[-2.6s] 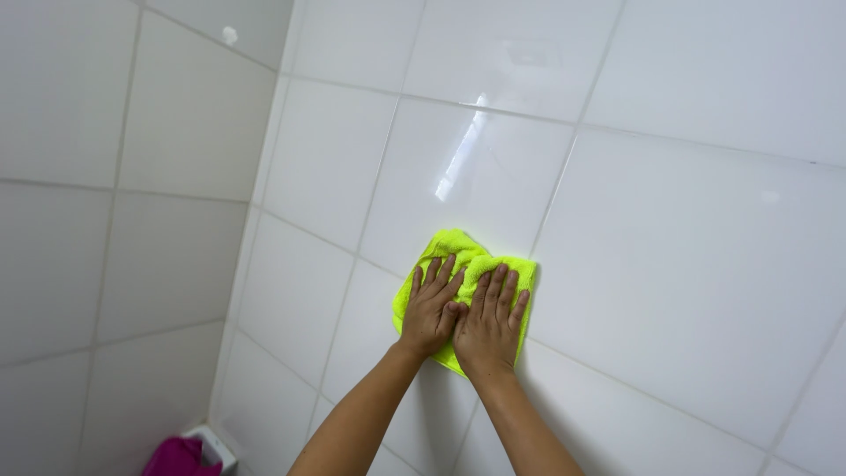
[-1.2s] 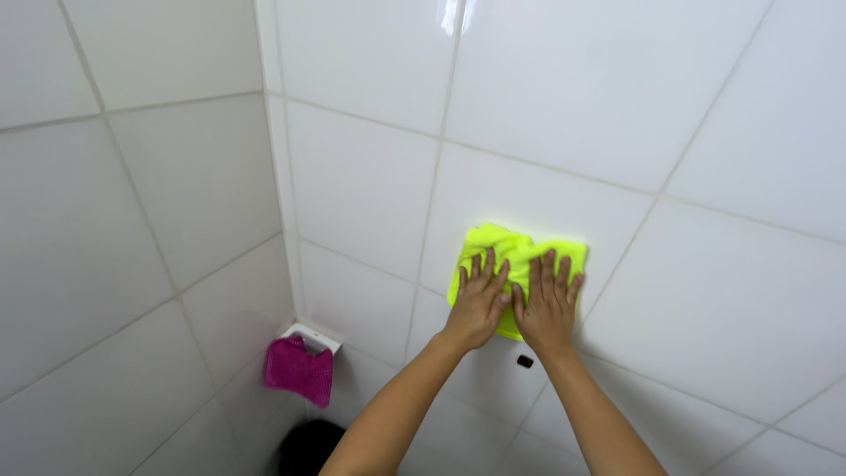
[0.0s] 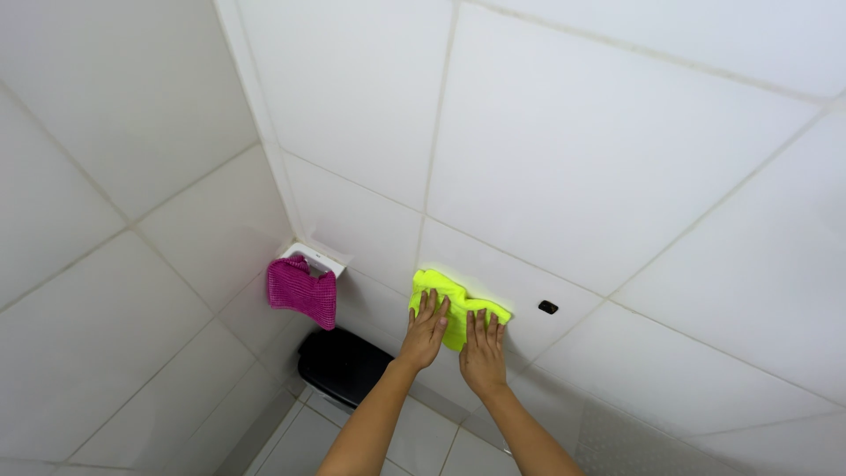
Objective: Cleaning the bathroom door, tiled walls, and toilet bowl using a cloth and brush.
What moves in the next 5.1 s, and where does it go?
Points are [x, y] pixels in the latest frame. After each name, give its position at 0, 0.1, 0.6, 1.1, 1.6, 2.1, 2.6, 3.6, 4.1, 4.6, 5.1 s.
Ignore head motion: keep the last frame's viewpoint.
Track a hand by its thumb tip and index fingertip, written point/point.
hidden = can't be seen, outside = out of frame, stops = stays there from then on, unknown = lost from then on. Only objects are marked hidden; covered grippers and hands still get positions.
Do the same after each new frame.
neon yellow-green cloth: [457, 307] [452, 317] [495, 372] [485, 385] [430, 321] [417, 231] [428, 141] outside [400, 46] outside [310, 36]
left hand: [447, 318]/[449, 298] [442, 325]/[442, 307] [497, 387]/[489, 371] [461, 382]/[461, 375] [414, 317]/[411, 310] [423, 241]/[420, 211] [443, 156]/[441, 103] outside [386, 52]/outside outside [282, 40]/outside
right hand: [467, 345]/[472, 312] [461, 355]/[465, 322] [500, 420]/[507, 388] [482, 401]/[486, 385] [440, 314]/[434, 325] [448, 223]/[431, 238] [478, 154]/[468, 128] [407, 51]/outside [394, 75]/outside outside [309, 56]/outside

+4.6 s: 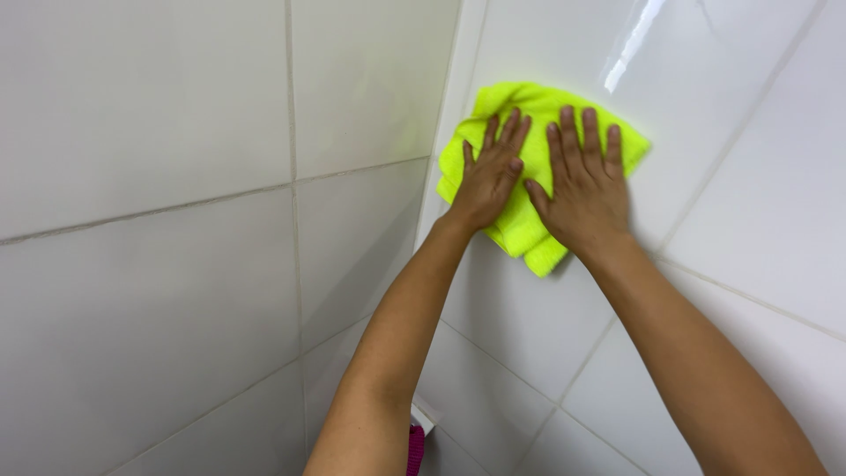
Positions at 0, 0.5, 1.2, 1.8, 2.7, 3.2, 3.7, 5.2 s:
neon yellow-green cloth: [535, 168] [466, 233] [538, 390] [451, 352] [428, 405] outside outside outside
left hand: [524, 159]/[529, 118] [448, 232]/[447, 197] [513, 406]/[515, 359] [434, 353]/[432, 323] [407, 397]/[404, 380] outside/[473, 473] outside outside
right hand: [525, 179]/[554, 120] [461, 246]/[466, 200] [554, 421]/[548, 374] [458, 377]/[449, 340] [432, 433]/[418, 397] outside outside outside

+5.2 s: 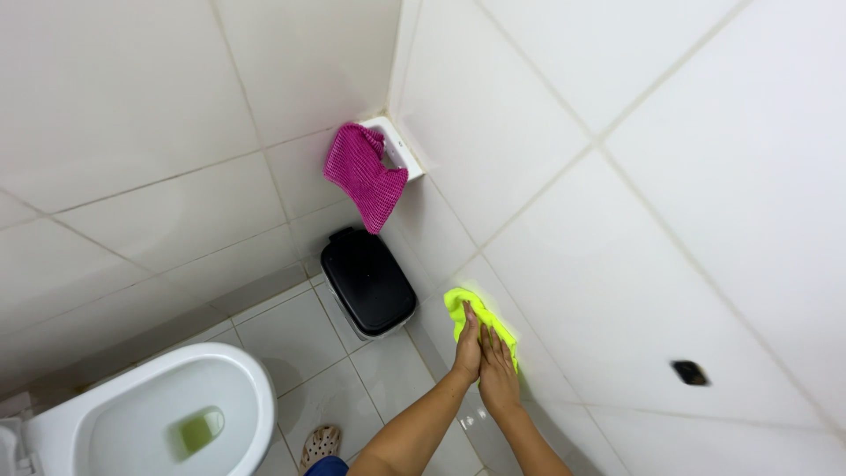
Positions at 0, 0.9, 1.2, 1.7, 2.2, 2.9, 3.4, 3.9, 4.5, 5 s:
neon yellow-green cloth: [481, 328] [297, 59] outside outside outside hidden hidden outside outside outside
left hand: [468, 311]/[467, 301] [241, 86]/[231, 11] outside outside outside unknown
right hand: [489, 367]/[483, 328] [362, 138]/[300, 87] outside outside outside unknown

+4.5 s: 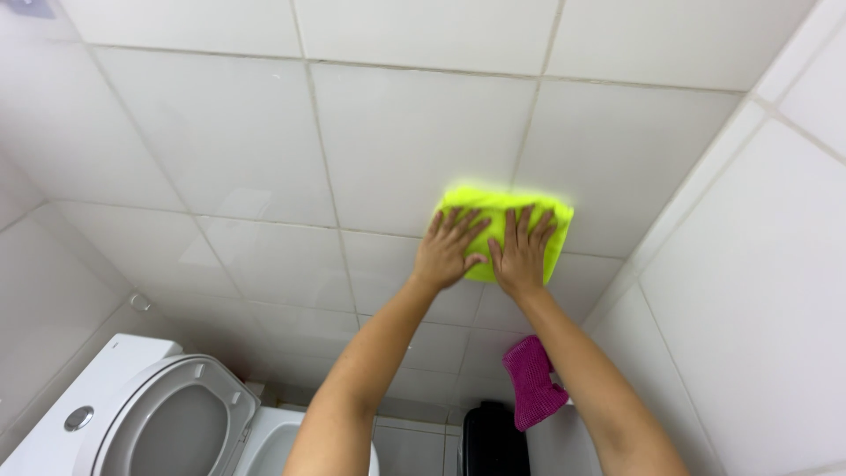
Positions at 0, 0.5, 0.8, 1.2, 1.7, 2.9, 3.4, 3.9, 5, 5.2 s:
neon yellow-green cloth: [502, 235] [386, 166] [375, 200] [454, 53] outside [184, 81] [154, 176] [325, 242] [441, 318] [400, 311]
left hand: [489, 259]/[487, 219] [383, 197]/[360, 156] [375, 206]/[363, 176] [448, 74]/[446, 10] outside [164, 105]/[138, 55] [141, 189]/[124, 158] [322, 261]/[307, 231] [434, 337]/[419, 309] [394, 325]/[374, 300]
right hand: [488, 240]/[510, 208] [369, 174]/[368, 131] [384, 210]/[383, 174] [479, 65]/[486, 0] outside [175, 88]/[156, 25] [161, 180]/[124, 150] [340, 249]/[315, 229] [449, 309]/[450, 311] [401, 298]/[404, 300]

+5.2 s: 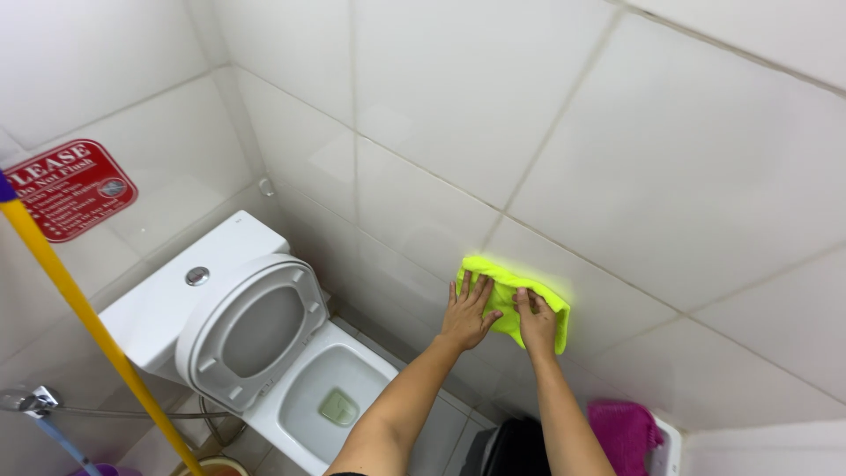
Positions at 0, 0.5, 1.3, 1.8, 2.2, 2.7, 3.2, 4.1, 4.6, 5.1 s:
neon yellow-green cloth: [513, 301] [389, 176] [423, 265] [399, 214] [304, 112] [291, 79] outside [332, 196] [354, 154] [99, 47]
left hand: [502, 312]/[490, 278] [385, 184]/[373, 155] [409, 262]/[411, 253] [408, 224]/[392, 194] [294, 105]/[289, 73] [303, 86]/[294, 42] outside [301, 177]/[333, 184] [318, 141]/[332, 129] [79, 103]/[60, 46]
right hand: [521, 290]/[518, 290] [390, 169]/[397, 155] [428, 272]/[429, 266] [411, 226]/[415, 211] [317, 123]/[322, 98] [320, 91]/[330, 72] outside [329, 192]/[336, 190] [376, 143]/[369, 148] [157, 22]/[152, 23]

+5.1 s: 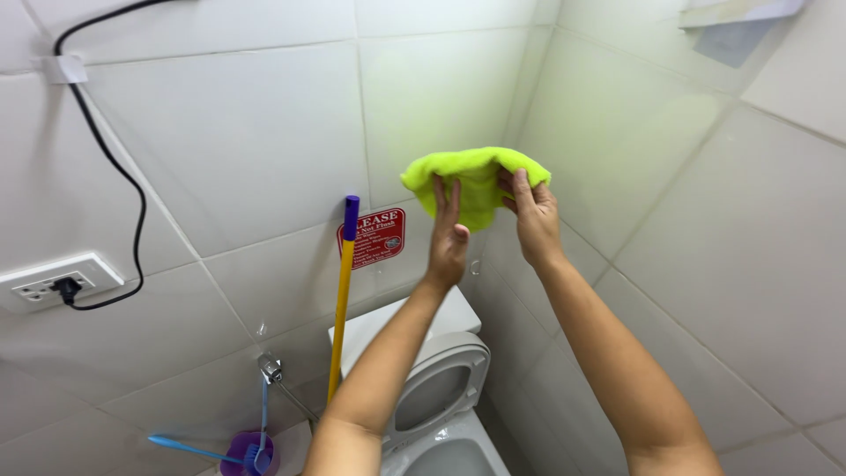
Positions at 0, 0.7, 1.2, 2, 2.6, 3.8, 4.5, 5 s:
neon yellow-green cloth: [476, 182] [413, 111] [445, 165] [482, 160] [429, 263] [253, 122] [239, 295] [186, 212]
left hand: [457, 227]/[452, 177] [429, 127]/[416, 92] [455, 191]/[451, 151] [490, 175]/[488, 148] [444, 290]/[424, 263] [263, 160]/[230, 116] [252, 322]/[226, 293] [221, 239]/[182, 201]
right hand: [523, 173]/[508, 167] [433, 106]/[454, 76] [461, 159]/[488, 121] [490, 162]/[505, 148] [434, 267]/[444, 249] [249, 115]/[243, 74] [240, 291]/[246, 273] [183, 209]/[177, 179]

